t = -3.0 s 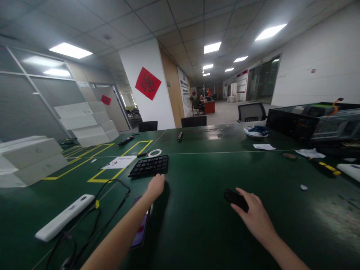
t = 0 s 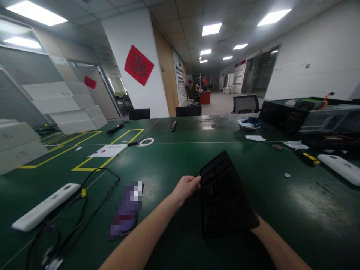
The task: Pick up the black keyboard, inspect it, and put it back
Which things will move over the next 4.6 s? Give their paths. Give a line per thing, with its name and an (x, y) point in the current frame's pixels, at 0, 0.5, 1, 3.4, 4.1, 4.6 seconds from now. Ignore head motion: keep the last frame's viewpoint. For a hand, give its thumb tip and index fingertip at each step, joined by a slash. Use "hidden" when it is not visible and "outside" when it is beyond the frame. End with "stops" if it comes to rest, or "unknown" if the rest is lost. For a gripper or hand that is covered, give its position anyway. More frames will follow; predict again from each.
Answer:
black keyboard-like grid panel: (227, 195) (227, 194) (227, 195) (217, 182) (141, 154) (143, 153)
left hand: (200, 178)/(199, 186) (206, 185)/(208, 191) (208, 190)/(211, 193) (201, 181)/(198, 175) (147, 153)/(139, 156) (135, 167)/(138, 167)

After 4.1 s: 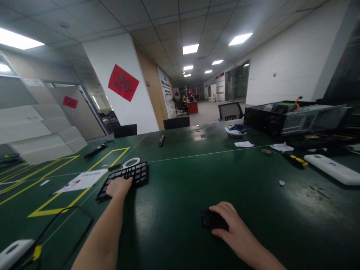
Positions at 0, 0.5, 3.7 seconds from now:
black keyboard-like grid panel: (124, 180) (127, 179) (131, 178)
black computer mouse: (214, 221) (215, 220) (225, 201)
left hand: (132, 178)/(122, 183) (117, 199)/(121, 198) (139, 177)/(134, 180)
right hand: (216, 230)/(210, 211) (217, 229)/(211, 209) (226, 208)/(223, 192)

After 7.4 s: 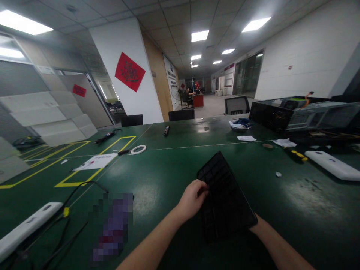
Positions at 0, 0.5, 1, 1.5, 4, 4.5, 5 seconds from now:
black keyboard-like grid panel: (224, 198) (224, 197) (215, 187) (138, 164) (143, 164) (218, 185) (225, 197)
black computer mouse: hidden hidden hidden (214, 198) (232, 184) hidden hidden
left hand: (205, 193)/(210, 192) (202, 188)/(202, 186) (200, 187)/(196, 178) (144, 163)/(136, 167) (143, 165)/(139, 169) (212, 187)/(209, 181) (209, 191)/(208, 183)

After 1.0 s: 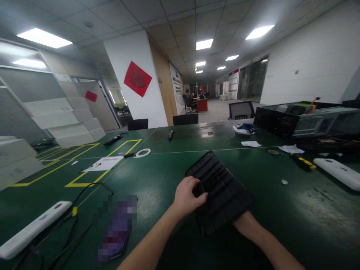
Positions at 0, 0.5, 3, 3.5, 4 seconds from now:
black keyboard-like grid panel: (218, 192) (143, 167) (148, 167) (221, 190) (228, 203)
black computer mouse: hidden (218, 203) (236, 190) hidden hidden
left hand: (203, 191)/(199, 182) (148, 166)/(141, 170) (148, 168)/(144, 172) (215, 192)/(212, 186) (212, 196)/(211, 188)
right hand: (220, 210)/(216, 196) (219, 210)/(214, 195) (238, 196)/(235, 183) (227, 202)/(222, 187) unknown

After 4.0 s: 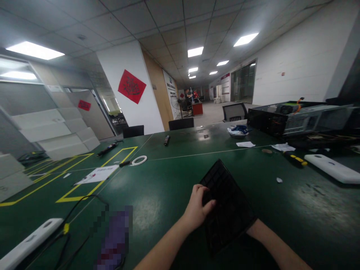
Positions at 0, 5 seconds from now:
black keyboard-like grid panel: (226, 206) (137, 177)
left hand: (210, 200)/(209, 192) (121, 183)/(119, 192)

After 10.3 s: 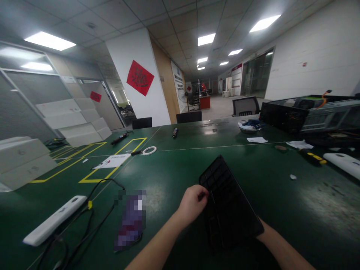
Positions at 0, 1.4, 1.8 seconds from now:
left hand: (205, 198)/(209, 198) (209, 200)/(212, 196) (202, 193)/(205, 191)

